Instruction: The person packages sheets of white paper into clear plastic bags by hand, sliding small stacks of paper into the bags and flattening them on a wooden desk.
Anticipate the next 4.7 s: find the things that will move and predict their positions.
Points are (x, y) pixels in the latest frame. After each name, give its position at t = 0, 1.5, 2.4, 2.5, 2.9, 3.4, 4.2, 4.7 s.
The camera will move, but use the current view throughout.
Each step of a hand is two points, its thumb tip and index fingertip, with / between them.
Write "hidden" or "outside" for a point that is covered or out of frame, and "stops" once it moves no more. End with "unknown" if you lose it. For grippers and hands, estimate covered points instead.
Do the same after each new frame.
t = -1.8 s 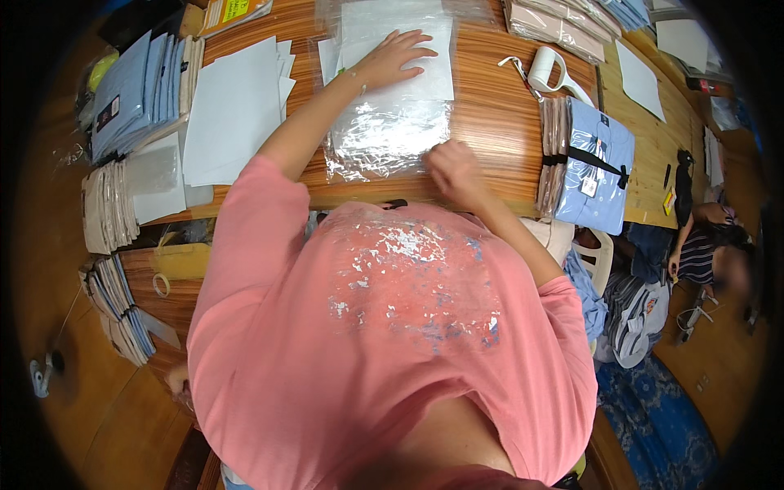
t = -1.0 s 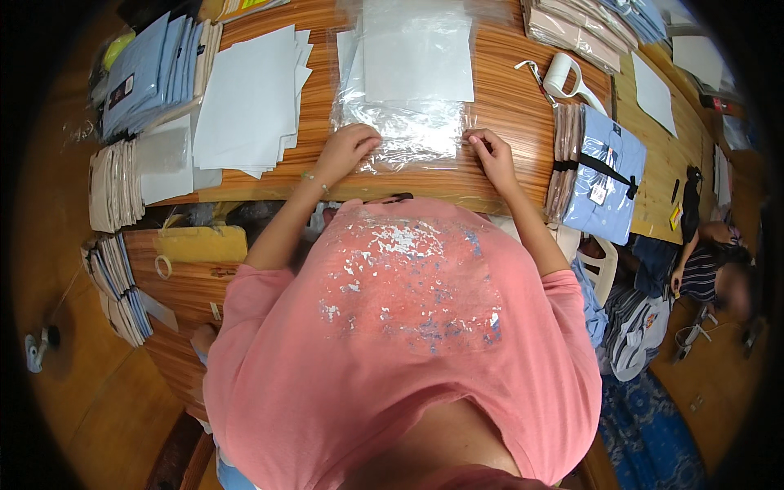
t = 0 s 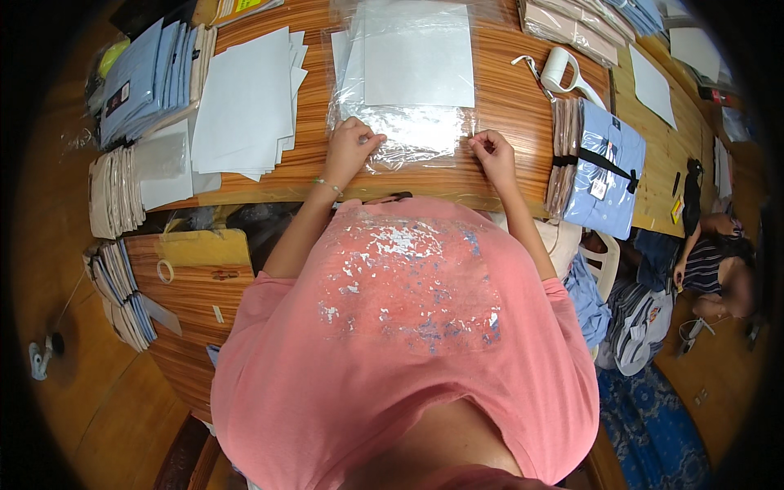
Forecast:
white paper sheets: (418, 55) (417, 78) (344, 125) (297, 131) (244, 101) (249, 95) stops
clear plastic bag: (416, 86) (401, 95) (409, 76) (409, 63) (418, 51) (429, 39) (420, 1) outside
white paper sheets: hidden hidden hidden hidden hidden (386, 44) (386, 44) (390, 65)
left hand: (384, 139)/(372, 141) (370, 127)/(375, 119) (301, 155)/(303, 145) (251, 167)/(255, 159) (238, 158)/(220, 169) (385, 123)/(372, 95) (390, 151)/(378, 119) (395, 69)/(404, 55)
right hand: (470, 142)/(472, 142) (400, 139)/(386, 126) (429, 67)/(429, 49) (435, 47)/(438, 33) (418, 85)/(416, 63) (415, 88)/(409, 62) (427, 35)/(432, 17) (407, 118)/(393, 97)

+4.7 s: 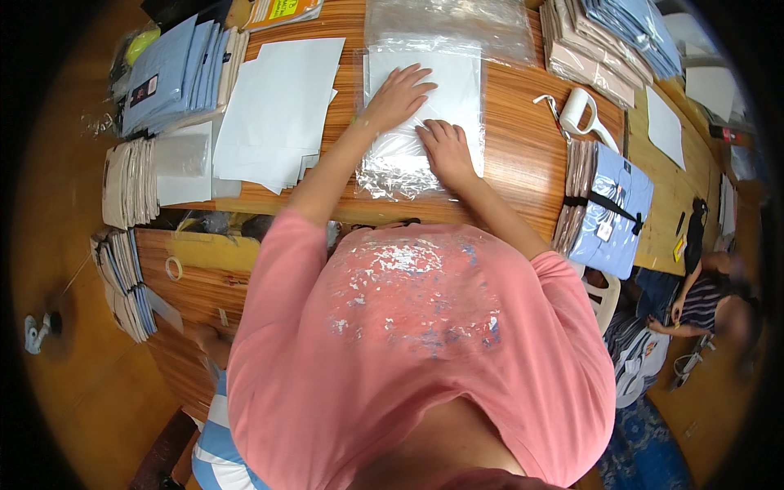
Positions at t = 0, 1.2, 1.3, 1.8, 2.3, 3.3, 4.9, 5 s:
clear plastic bag: (423, 120) (430, 125) (426, 127) (427, 130) (427, 131) stops
left hand: (425, 98)/(434, 85) (434, 98)/(445, 83) (432, 95)/(443, 80) (468, 138)/(481, 128) (460, 130)/(476, 119) (426, 215)/(428, 196) (410, 220)/(419, 191) (410, 217)/(419, 190)
right hand: (431, 148)/(419, 127) (435, 192)/(430, 184) (431, 210)/(427, 202) (438, 211)/(436, 204) (441, 224)/(438, 207) (475, 203)/(472, 196) (470, 216)/(472, 187) (470, 210)/(470, 183)

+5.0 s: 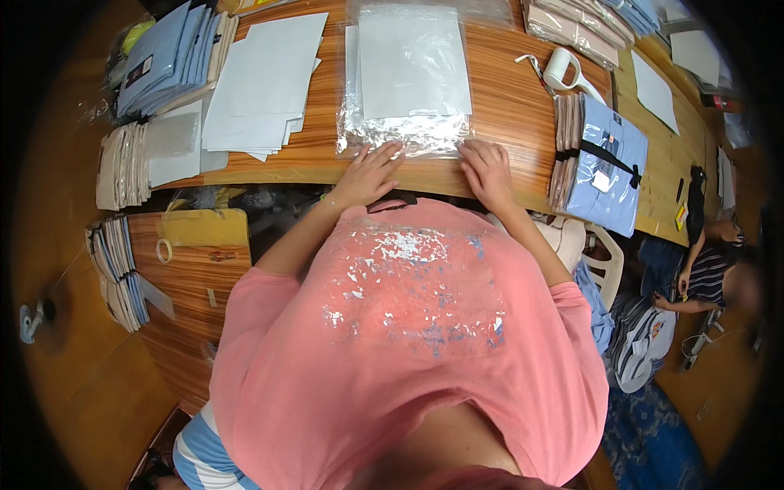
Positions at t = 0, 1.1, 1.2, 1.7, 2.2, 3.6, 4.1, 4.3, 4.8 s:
white paper sheets: (413, 64) (403, 57) (400, 57) (362, 89) (252, 93) (262, 80) stops
clear plastic bag: (412, 82) (393, 74) (389, 74) (418, 53) (426, 43) (428, 5) hidden hidden hidden
left hand: (396, 179)/(405, 151) (381, 102)/(368, 100) (377, 102)/(372, 103) (315, 111)/(308, 102) (224, 136)/(218, 140) (433, 87)/(443, 69) (435, 90)/(443, 70) (430, 87)/(439, 67) (446, 101)/(460, 90)
right hand: (458, 167)/(456, 139) (406, 100)/(398, 82) (404, 101)/(398, 82) (437, 53)/(440, 34) (431, 56)/(444, 36) (397, 137)/(395, 129) (405, 148)/(400, 143) (411, 182)/(399, 172) (442, 145)/(441, 137)

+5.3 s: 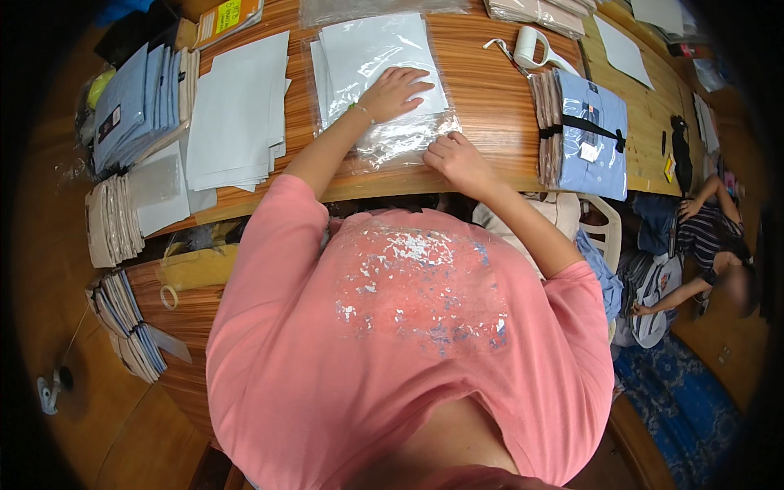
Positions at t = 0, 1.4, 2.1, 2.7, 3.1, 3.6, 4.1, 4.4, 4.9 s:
white paper sheets: (381, 67) (385, 82) (386, 83) (386, 84) (383, 88) (390, 74) (388, 65) (394, 50) (390, 53)
clear plastic bag: (387, 89) (387, 101) (389, 102) (380, 104) (376, 104) (378, 98) (383, 84) (391, 71) (391, 74)
left hand: (421, 99)/(432, 84) (358, 175)/(353, 174) (378, 199)/(376, 172) (364, 153)/(355, 141) (353, 143)/(332, 141) (343, 152)/(324, 146) (374, 138)/(373, 134) (394, 161)/(393, 154) (383, 141)/(392, 125)
right hand: (436, 163)/(434, 159) (444, 159)/(446, 154) (434, 189)/(425, 163) (386, 124)/(389, 124) (379, 117)/(382, 117) (396, 94)/(389, 69) (397, 80)/(386, 57) (401, 61)/(389, 40) (420, 144)/(418, 137)

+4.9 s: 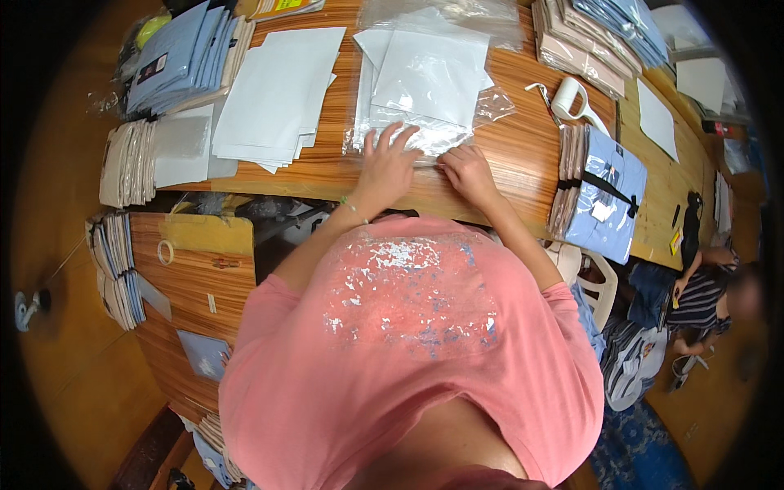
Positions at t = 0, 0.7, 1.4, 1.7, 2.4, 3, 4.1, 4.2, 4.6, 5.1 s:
white paper sheets: (431, 73) (423, 77) (415, 73) (420, 73) (429, 78) stops
left hand: (406, 157)/(418, 144) (375, 165)/(377, 150) (380, 160)/(374, 150) (382, 165)/(382, 161) (385, 169)/(382, 162) (384, 160)/(379, 159) (388, 166)/(369, 167) (386, 166)/(364, 165) (386, 171)/(380, 162) (425, 148)/(429, 139)
right hand: (441, 167)/(440, 161) (448, 169)/(449, 164) (465, 157)/(464, 153) (472, 165)/(469, 164) (477, 171)/(472, 161) (477, 168)/(479, 167) (475, 169)/(487, 161) (477, 171)/(490, 164) (466, 192)/(467, 170) (454, 166)/(454, 161)

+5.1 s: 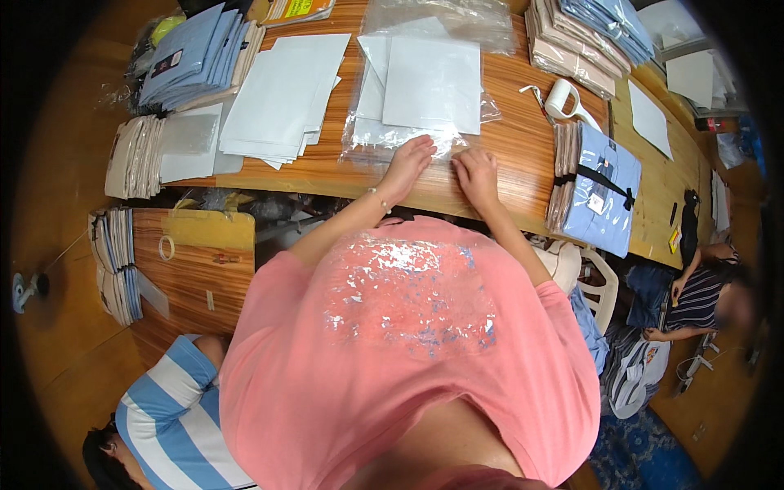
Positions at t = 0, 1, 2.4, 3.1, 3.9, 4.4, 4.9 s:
white paper sheets: (432, 85) (406, 77) (274, 96) stops
clear plastic bag: (429, 100) (415, 94) (434, 66) (437, 35) (443, 29) stops
clear bag with white paper: hidden hidden (423, 86) (423, 86) (426, 86) (428, 90) (442, 93)
left hand: (427, 146)/(431, 139) (379, 102)/(377, 92) (391, 136)/(395, 120) (392, 149)/(396, 128) (392, 149)/(396, 128) (392, 149)/(394, 131) (434, 120)/(433, 119)
right hand: (455, 165)/(455, 160) (444, 71)/(445, 57) (438, 59)/(445, 55) (421, 50)/(419, 46) (418, 59)/(420, 40) (430, 73)/(428, 55) (436, 151)/(434, 133)

